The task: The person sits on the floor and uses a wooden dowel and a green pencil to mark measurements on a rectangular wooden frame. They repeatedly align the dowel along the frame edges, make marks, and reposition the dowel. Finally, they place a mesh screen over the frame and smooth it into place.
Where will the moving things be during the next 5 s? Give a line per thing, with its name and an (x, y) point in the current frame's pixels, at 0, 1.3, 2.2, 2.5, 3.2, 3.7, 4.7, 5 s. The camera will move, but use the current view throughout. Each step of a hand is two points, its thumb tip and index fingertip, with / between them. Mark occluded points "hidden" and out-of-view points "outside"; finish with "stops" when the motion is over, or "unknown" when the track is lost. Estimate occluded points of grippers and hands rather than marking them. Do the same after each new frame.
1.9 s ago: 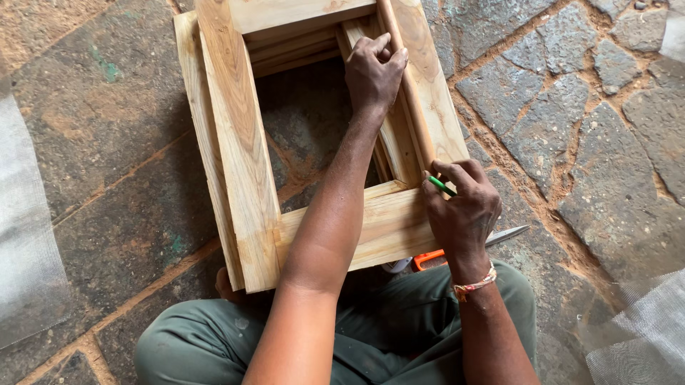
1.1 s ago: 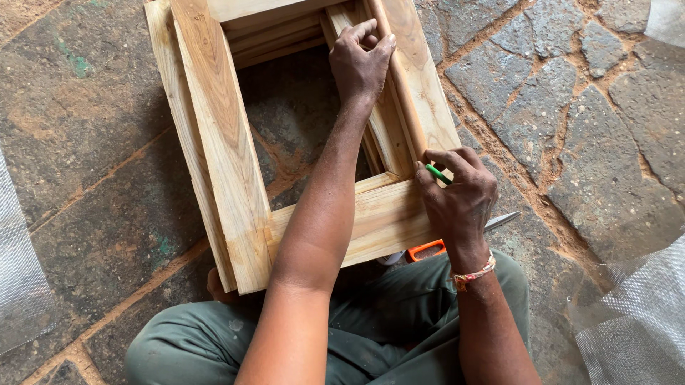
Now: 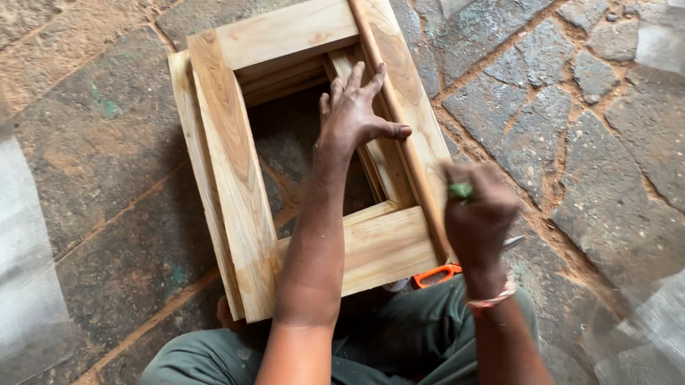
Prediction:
long wooden dowel: (383, 86) (375, 83) (375, 82) (372, 78) (376, 85) (381, 93) (377, 76) (331, 48)
green pencil: (459, 190) (388, 14) (378, 3) (413, 85) (448, 151) (460, 200) (500, 210) (530, 224)
left hand: (412, 139)/(381, 65) (407, 149)/(376, 73) (405, 138)/(360, 54) (400, 139)/(358, 58) (395, 131)/(355, 44) (395, 129)/(359, 48) (389, 111)/(364, 96) (325, 107)/(321, 108)
right hand: (444, 164)/(447, 167) (372, 18)/(371, 18) (361, 5)/(365, 7) (397, 87)/(397, 96) (422, 158)/(424, 161) (437, 198)/(437, 193) (491, 194)/(486, 183) (517, 211)/(514, 199)

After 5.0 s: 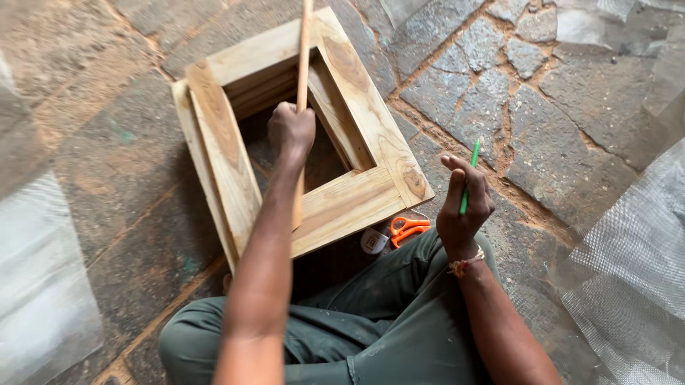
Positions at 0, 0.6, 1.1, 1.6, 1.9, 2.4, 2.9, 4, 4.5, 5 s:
long wooden dowel: (304, 70) (321, 142) (381, 150) (405, 152) (399, 152) (378, 162) (369, 169) (404, 160) (411, 159) (410, 161)
green pencil: (470, 178) (432, 170) (401, 164) (365, 170) (364, 166) (364, 157) (362, 158) (365, 162) (367, 162) (376, 193)
left hand: (305, 117)/(302, 118) (284, 198)/(276, 187) (294, 208)/(290, 194) (295, 213)/(285, 201) (288, 207)/(284, 205) (290, 200)/(285, 195) (274, 193)/(279, 197) (288, 202)/(315, 180) (283, 202)/(342, 180) (290, 194)/(344, 183)
right hand: (458, 169)/(454, 160) outside (375, 165)/(378, 151) (353, 180)/(348, 175) (358, 176)/(346, 170) (361, 175)/(351, 171) (357, 177)/(351, 172) (348, 185)/(352, 176) (353, 181)/(353, 173) (359, 193)/(361, 191)

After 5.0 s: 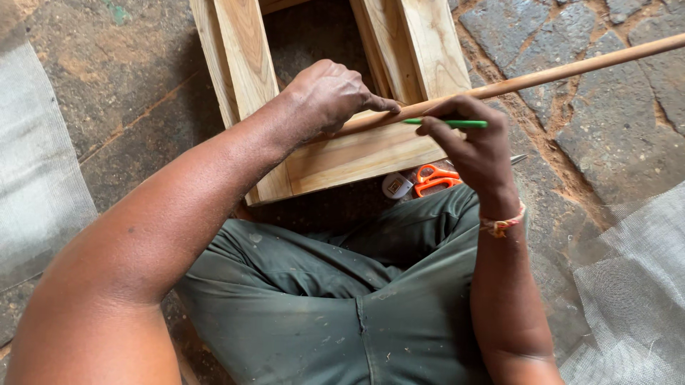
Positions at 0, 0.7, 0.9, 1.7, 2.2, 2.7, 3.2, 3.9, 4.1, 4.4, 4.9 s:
long wooden dowel: (487, 92) (489, 94) (487, 95) (459, 103) (458, 104) (458, 102) (496, 96) (458, 65) (398, 15) outside outside
green pencil: (446, 123) (455, 124) (477, 115) (292, 196) (319, 164) (324, 166) (462, 120) (551, 104) (538, 100) (483, 93) outside
left hand: (336, 109)/(399, 107) (339, 105)/(401, 107) (340, 106)/(402, 108) (337, 114)/(406, 109) (355, 105)/(407, 105) (361, 101)/(408, 105) (333, 122)/(399, 111) (329, 100)/(322, 96) (309, 43)/(302, 32) outside outside
right hand: (427, 119)/(428, 117) (441, 113)/(448, 117) (449, 104)/(455, 107) (300, 181)/(296, 176) (303, 165)/(301, 158) (308, 161)/(305, 154) (441, 113)/(445, 112) (541, 85)/(546, 80) (528, 86)/(534, 75) (472, 86)/(476, 70) outside

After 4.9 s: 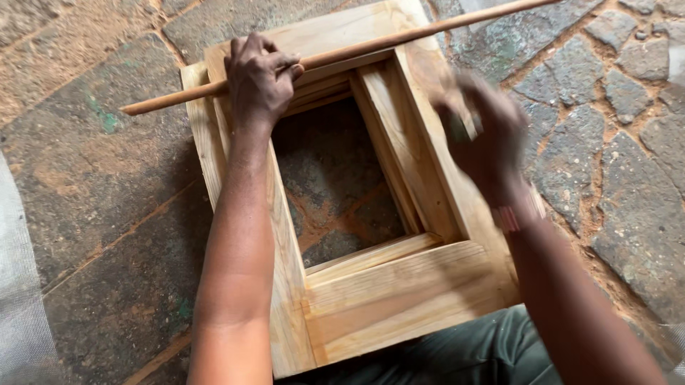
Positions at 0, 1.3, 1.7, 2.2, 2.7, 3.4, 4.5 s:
green pencil: (462, 126) (406, 38) (414, 29) (415, 32) (413, 35) (409, 40) (418, 34)
left hand: (303, 65)/(294, 57) (292, 61)/(294, 70) (318, 63)/(309, 55) (317, 60)/(315, 64) (315, 60)/(316, 65) (315, 58)/(317, 58) (336, 70)/(348, 44)
right hand: (435, 104)/(445, 85) (392, 40)/(387, 44) (392, 39)/(390, 48) (390, 40)/(392, 47) (393, 41)/(392, 46) (391, 34)/(390, 44) (407, 32)/(399, 41)

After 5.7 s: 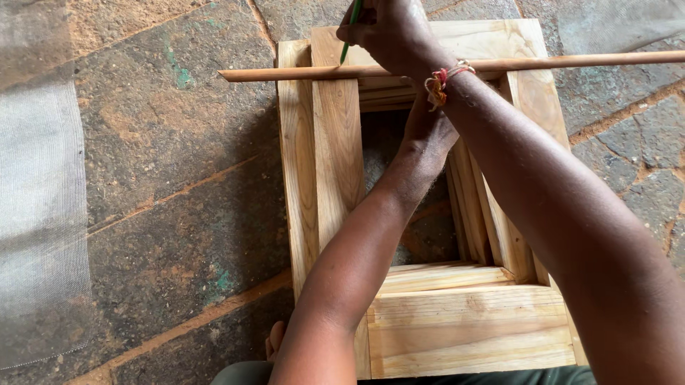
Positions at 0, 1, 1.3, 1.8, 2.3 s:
long wooden dowel: (476, 65) (492, 67) (502, 68) (500, 67) (556, 70)
green pencil: (350, 32) (448, 34) (486, 32) (533, 34) (612, 297)
left hand: (464, 98)/(460, 69) (447, 82)/(460, 56) (448, 82)/(446, 54) (451, 84)/(454, 55) (426, 76)/(421, 69)
right hand: (331, 26)/(342, 20) (440, 22)/(443, 18) (479, 21)/(477, 21) (527, 22)/(525, 20) (596, 298)/(606, 290)

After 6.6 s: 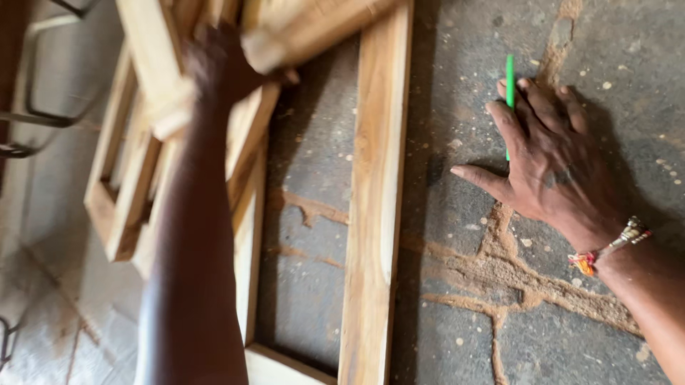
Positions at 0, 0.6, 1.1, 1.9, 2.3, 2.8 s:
green pencil: (510, 105) hidden hidden hidden outside outside
rectangular wooden frame: (230, 43) (223, 188) hidden outside outside outside
left hand: (291, 79)/(239, 22) (241, 304)/(170, 267) unknown
right hand: (466, 175)/(510, 100) (438, 177)/(466, 112) unknown

